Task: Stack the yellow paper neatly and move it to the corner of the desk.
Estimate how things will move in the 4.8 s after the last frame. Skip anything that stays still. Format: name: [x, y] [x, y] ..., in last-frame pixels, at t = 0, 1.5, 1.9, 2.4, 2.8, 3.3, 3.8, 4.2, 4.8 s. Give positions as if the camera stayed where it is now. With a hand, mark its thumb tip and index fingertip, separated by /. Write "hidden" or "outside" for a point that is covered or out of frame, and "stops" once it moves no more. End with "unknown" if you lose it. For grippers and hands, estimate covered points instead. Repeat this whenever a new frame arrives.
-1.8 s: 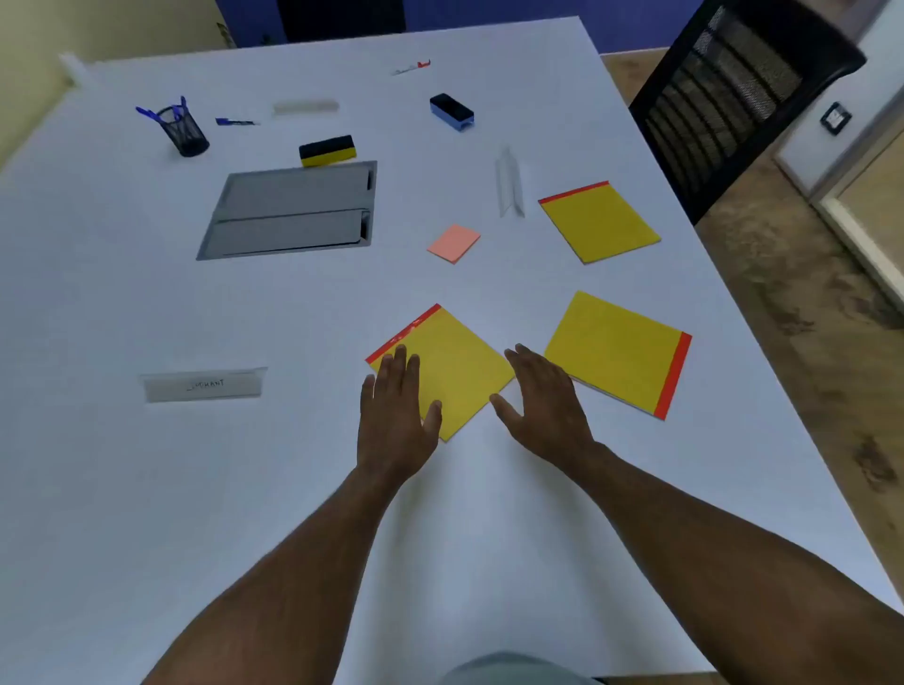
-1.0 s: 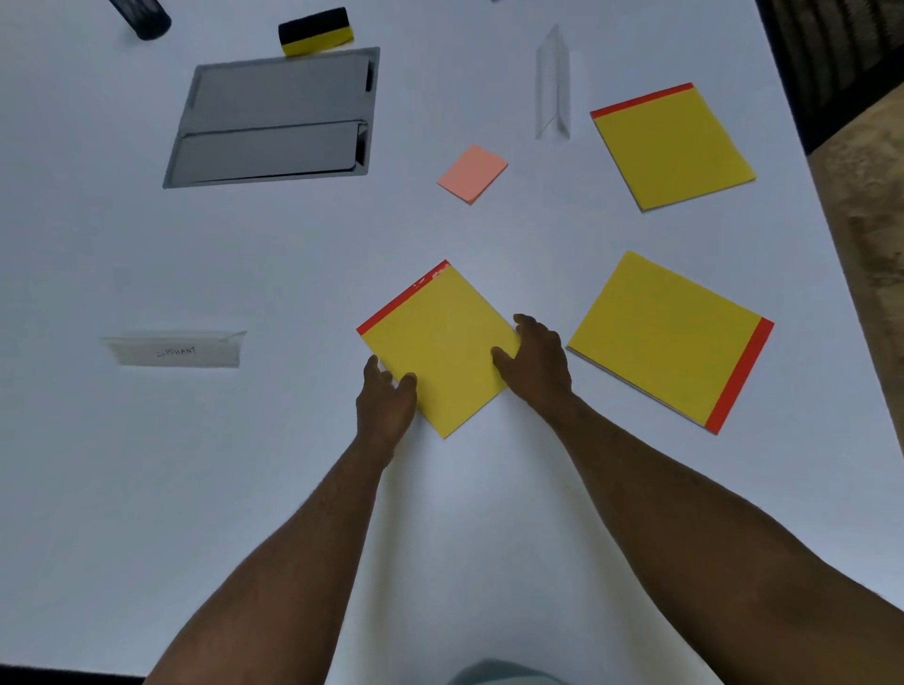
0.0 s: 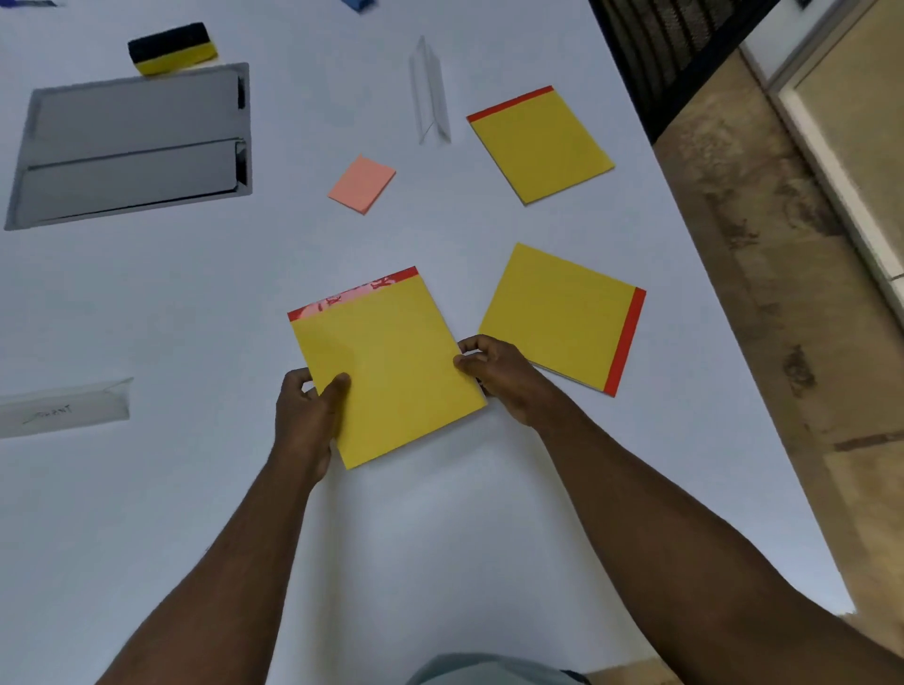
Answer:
yellow notepad with red binding: [386, 366] [346, 412] [305, 472] hidden hidden hidden hidden hidden hidden
yellow notepad with red binding: [564, 316] [488, 254] [414, 410] [388, 407] [395, 336] [396, 330] [398, 352] [340, 513] outside
yellow notepad with red binding: [540, 144] [540, 144] [540, 144] [540, 144] [540, 144] [538, 144] [528, 163] [345, 396] [111, 681]
left hand: [344, 373]/[328, 369] [281, 398]/[295, 388] [299, 411]/[324, 399] [338, 403]/[342, 387] [354, 328]/[358, 323] [355, 317]/[359, 312] [354, 346]/[358, 337] [261, 471]/[273, 449] outside
right hand: [454, 359]/[452, 355] [561, 183]/[559, 181] [426, 301]/[426, 313] [445, 297]/[462, 296] [533, 198]/[570, 176] [557, 165]/[616, 141] [565, 189]/[575, 177] [427, 395]/[416, 371] [270, 620]/[229, 582]

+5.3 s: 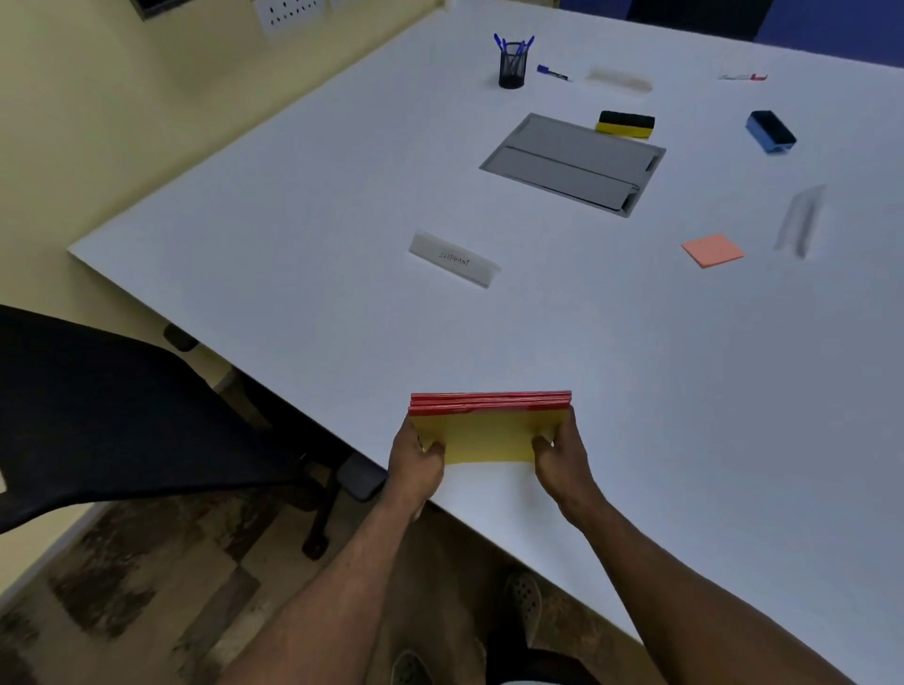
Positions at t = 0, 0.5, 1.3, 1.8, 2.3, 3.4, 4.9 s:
yellow notepad with red binding: [490, 429] [517, 410] [558, 375] [551, 379] [554, 381] outside outside
pink sticky note pad: [712, 250] [712, 250] [712, 250] [706, 264] [698, 282] [58, 218] [25, 208]
left hand: [443, 442]/[439, 414] [480, 407]/[469, 384] [526, 377]/[514, 366] [514, 384]/[506, 378] [520, 385]/[506, 375] outside outside
right hand: [543, 444]/[540, 399] [561, 407]/[563, 387] [709, 261]/[726, 259] unknown

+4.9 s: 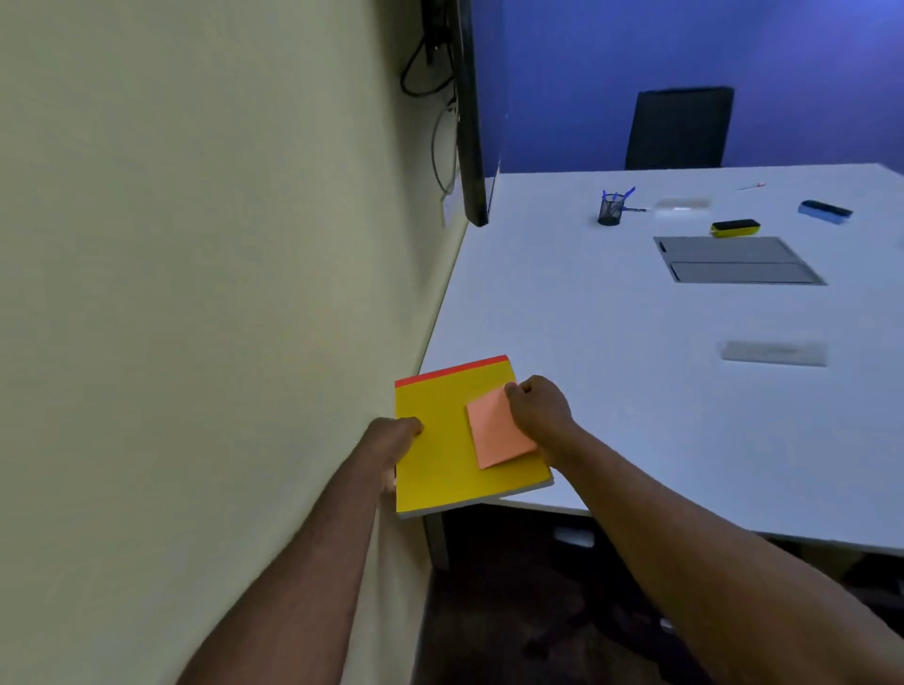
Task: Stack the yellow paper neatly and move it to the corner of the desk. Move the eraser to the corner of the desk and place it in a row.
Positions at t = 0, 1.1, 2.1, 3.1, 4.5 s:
yellow notepad with red binding: [460, 435] [459, 393] [460, 400] [461, 375] hidden
pink sticky note pad: [500, 427] [482, 400] [484, 380] [479, 359] hidden
left hand: [420, 428]/[423, 431] [442, 384]/[415, 378] [452, 404]/[420, 382] [478, 375]/[454, 355] unknown
right hand: [513, 380]/[515, 392] [493, 376]/[493, 385] [501, 363]/[499, 364] [494, 363]/[507, 347] unknown

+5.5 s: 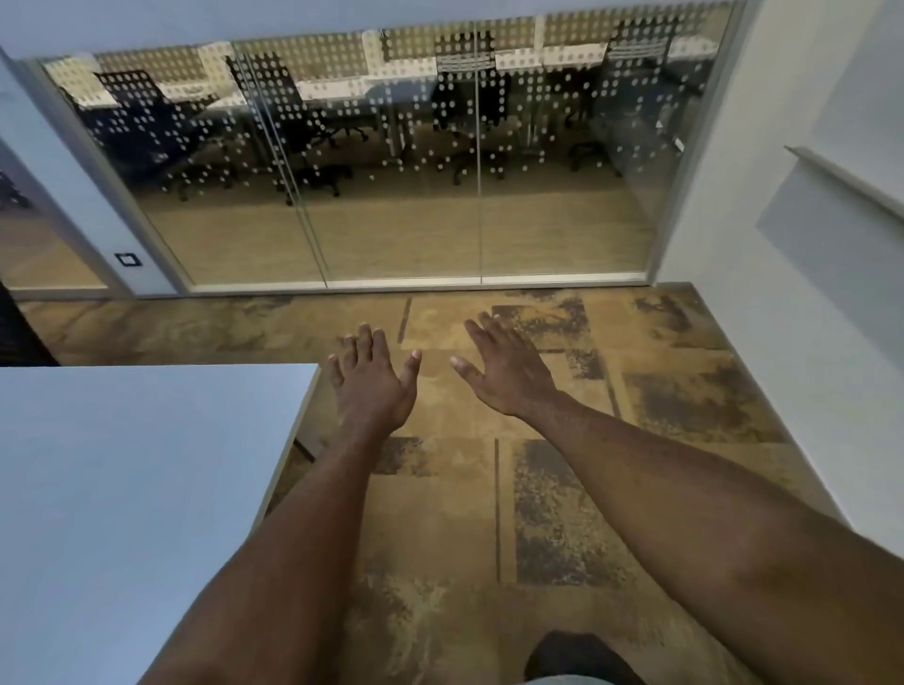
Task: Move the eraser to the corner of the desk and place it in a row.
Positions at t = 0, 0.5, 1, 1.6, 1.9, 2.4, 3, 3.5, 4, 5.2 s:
left hand: [412, 349]/[373, 325] [362, 253]/[335, 244] [313, 213]/[289, 213] [235, 192]/[216, 198] [198, 181]/[179, 190] [121, 178]/[101, 188] [12, 197]/outside outside outside outside
right hand: [453, 352]/[470, 315] [397, 247]/[407, 229] [329, 200]/[331, 190] [252, 180]/[251, 177] [216, 175]/[213, 172] [136, 170]/[129, 167] [22, 184]/[12, 183] outside outside outside

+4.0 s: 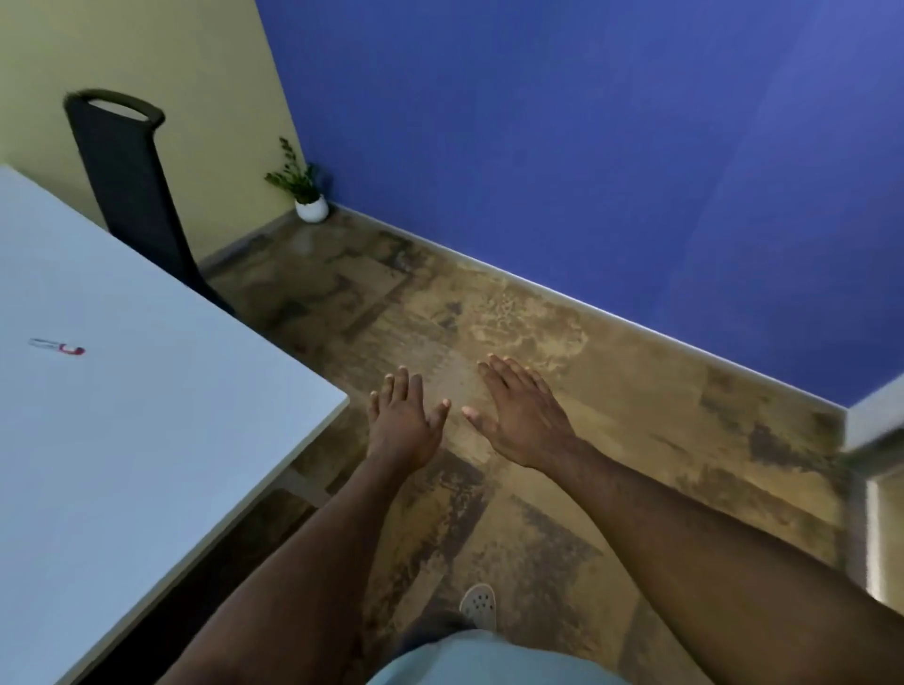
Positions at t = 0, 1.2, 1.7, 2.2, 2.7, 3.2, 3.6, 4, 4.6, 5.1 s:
blue and black eraser: hidden outside outside outside outside outside outside outside [25, 322] [88, 188]
yellow and black eraser: hidden outside outside outside outside outside outside outside outside [63, 100]
left hand: [442, 388]/[413, 363] [230, 277]/[199, 295] [165, 318]/[125, 336] [140, 362]/[97, 393] [15, 395]/outside outside outside outside [38, 288]/[40, 325] [91, 165]/[74, 187]
right hand: [464, 395]/[480, 351] [270, 226]/[249, 224] [172, 260]/[153, 262] [100, 319]/[80, 329] outside outside outside outside [1, 269]/[2, 291] [65, 81]/[49, 117]

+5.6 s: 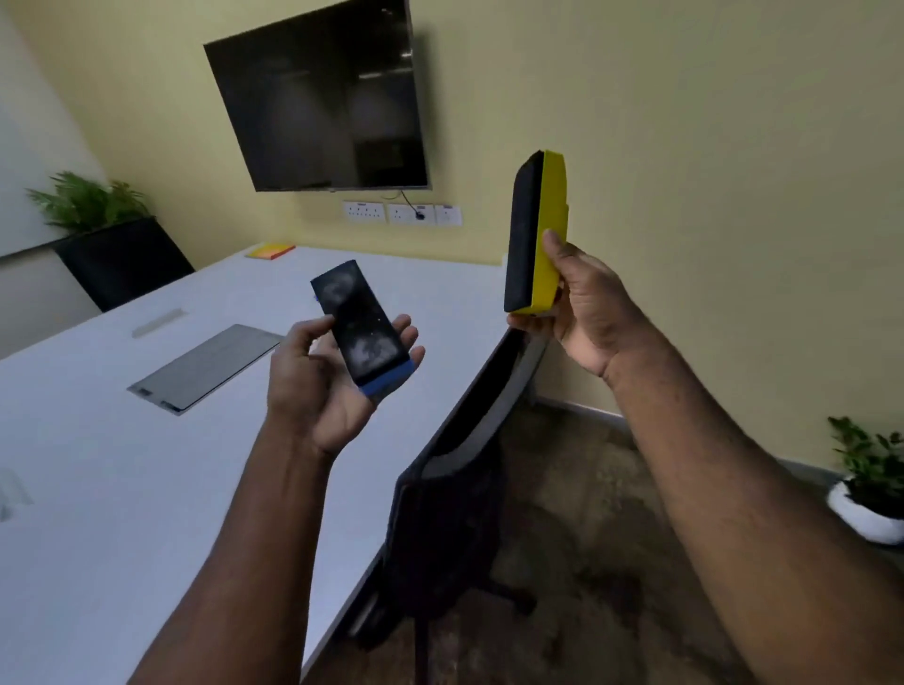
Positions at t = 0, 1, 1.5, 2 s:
blue and black eraser: [362, 329] [519, 239] [486, 262] [466, 271]
yellow and black eraser: [537, 233] [582, 218] [519, 236] [477, 245]
left hand: [348, 318]/[385, 309] [528, 243]/[508, 233] [494, 265]/[475, 259] [471, 260]/[460, 270]
right hand: [550, 233]/[527, 246] [583, 231]/[593, 212] [523, 245]/[527, 235] [478, 249]/[482, 245]

